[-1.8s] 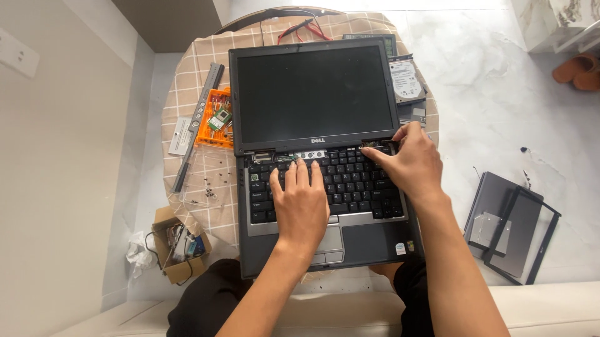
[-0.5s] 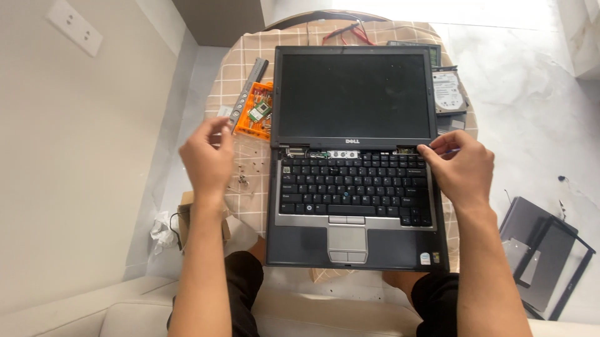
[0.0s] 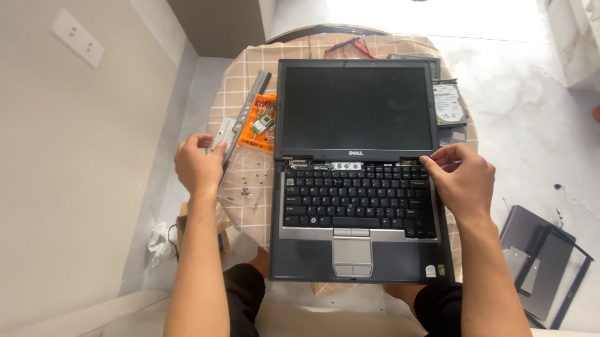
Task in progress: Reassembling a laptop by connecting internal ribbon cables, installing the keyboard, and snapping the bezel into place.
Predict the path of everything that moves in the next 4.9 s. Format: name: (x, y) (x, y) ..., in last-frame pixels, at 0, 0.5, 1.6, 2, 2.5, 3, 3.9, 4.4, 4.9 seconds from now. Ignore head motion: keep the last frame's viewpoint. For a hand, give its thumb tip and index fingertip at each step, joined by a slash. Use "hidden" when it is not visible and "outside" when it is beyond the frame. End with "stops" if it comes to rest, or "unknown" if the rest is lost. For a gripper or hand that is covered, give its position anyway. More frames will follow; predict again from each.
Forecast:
long silver hinge cover strip: (239, 125) (239, 125) (238, 125) (224, 96) (327, 124) (408, 146) (364, 162) (362, 163) (360, 164)
left hand: (223, 143)/(211, 140) (228, 134)/(214, 120) (234, 149)/(230, 142) (237, 129)/(232, 119) (366, 140)/(354, 135) (271, 134)/(268, 123) (275, 166)/(276, 157) (328, 199)/(323, 167) (339, 196)/(322, 168)
right hand: (423, 159)/(432, 163) (433, 150)/(453, 137) (431, 149)/(443, 139) (417, 146)/(431, 133) (439, 155)/(408, 146) (491, 150)/(490, 150) (419, 147)/(421, 146) (412, 150)/(414, 146) (405, 166)/(417, 156)

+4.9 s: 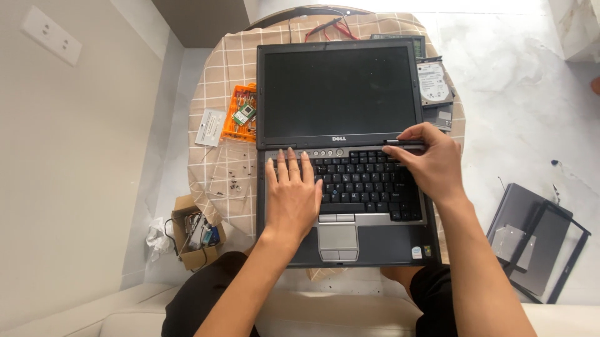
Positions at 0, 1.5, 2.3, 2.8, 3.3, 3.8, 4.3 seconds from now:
left hand: (323, 183)/(305, 156) (307, 181)/(314, 157) (310, 180)/(315, 155) (319, 179)/(335, 153) (319, 176)/(335, 152) (323, 176)/(334, 153) (303, 184)/(314, 155)
right hand: (387, 149)/(399, 138) (415, 147)/(407, 135) (417, 147)/(429, 130) (399, 139)/(425, 123) (399, 141)/(424, 121) (393, 145)/(414, 128) (399, 142)/(425, 123)

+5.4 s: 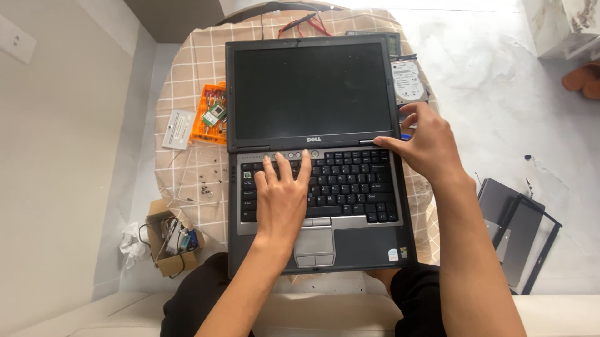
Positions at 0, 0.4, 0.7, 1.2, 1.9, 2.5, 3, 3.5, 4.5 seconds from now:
gray Dell laptop: (316, 154) (316, 154) (316, 154) (316, 154) (316, 154) (316, 154) (316, 154) (316, 154) (322, 204)
left hand: (290, 185)/(306, 155) (294, 188)/(303, 156) (299, 182)/(302, 153) (299, 180)/(301, 154) (322, 181)/(322, 161) (390, 187)/(380, 148) (392, 184)/(377, 142) (392, 183)/(376, 146) (221, 240)/(218, 234)
right hand: (379, 144)/(403, 114) (342, 126)/(349, 87) (305, 99)/(304, 19) (308, 85)/(318, 8) (310, 89)/(319, 5) (308, 87)/(301, 20) (307, 86)/(313, 11) (320, 75)/(325, 27) (338, 282)/(317, 267)

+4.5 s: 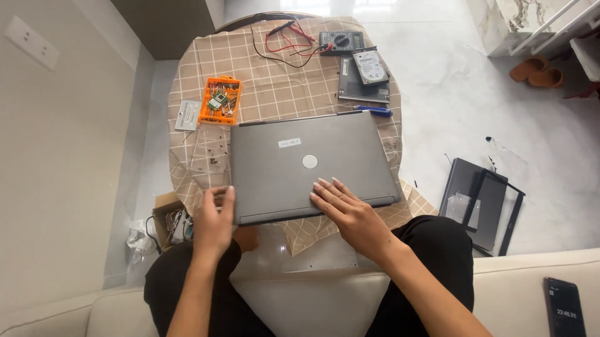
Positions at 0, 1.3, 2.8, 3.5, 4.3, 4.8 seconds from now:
gray Dell laptop: (312, 167) (310, 165) (328, 142) (243, 123) (310, 142) (323, 161)
left hand: (232, 187)/(227, 191) (258, 200)/(246, 215) (266, 189)/(256, 193) (263, 109)/(290, 102) (207, 122)/(249, 117) (271, 147)/(256, 133)
right hand: (328, 207)/(310, 196) (320, 215)/(315, 207) (415, 182)/(418, 170) (381, 91)/(370, 78) (401, 106)/(378, 123) (373, 122)/(375, 139)

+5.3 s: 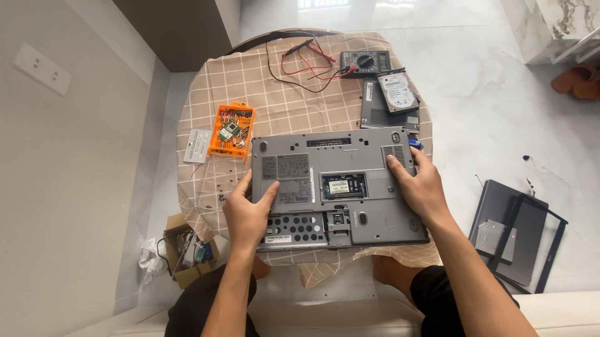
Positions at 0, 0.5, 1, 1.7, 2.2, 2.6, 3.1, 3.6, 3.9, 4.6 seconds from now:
small gray memory cover plate: (198, 146) (198, 146) (198, 146) (198, 146) (198, 146) (198, 146) (196, 143) (189, 146) (185, 146) (298, 156)
blue-handled screwdriver: (412, 142) (412, 142) (412, 142) (412, 142) (412, 142) (412, 142) (399, 135) (400, 135) (413, 137) (521, 179)
left hand: (280, 184)/(253, 168) (276, 187)/(245, 165) (278, 188)/(249, 163) (279, 198)/(251, 173) (284, 192)/(256, 169) (264, 183)/(245, 163) (200, 149)/(180, 142) (186, 146)/(177, 146) (177, 145)/(174, 145) (298, 168)/(293, 149)
right hand: (384, 157)/(398, 148) (381, 161)/(395, 150) (377, 161)/(393, 146) (379, 172)/(396, 158) (380, 169)/(395, 157) (394, 155)/(404, 148) (412, 146)/(413, 134) (418, 145)/(419, 134) (432, 146)/(436, 138) (576, 149)/(551, 142)

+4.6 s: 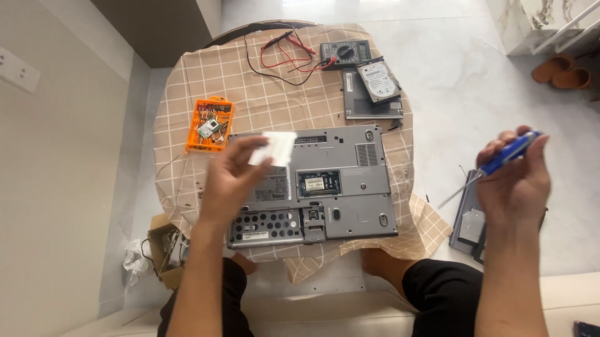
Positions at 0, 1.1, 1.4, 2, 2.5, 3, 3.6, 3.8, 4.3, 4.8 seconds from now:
small gray memory cover plate: (274, 149) (317, 179) stops
blue-handled screwdriver: (492, 166) (349, 158) (346, 161) (347, 163) (348, 144) (325, 145) (319, 146) (317, 146) (305, 157) (307, 162)
left hand: (272, 161)/(268, 143) (312, 173)/(316, 168) (312, 175)/(316, 171) (307, 184)/(311, 172) (307, 185)/(309, 183) stops
right hand: (544, 136)/(521, 130) (334, 175)/(332, 168) (333, 179)/(334, 172) (336, 182)/(336, 170) (363, 126)/(352, 133) (336, 133)/(342, 138) (336, 133)/(338, 137) (328, 135)/(333, 138) (313, 161)/(311, 161) (316, 163)/(313, 163)

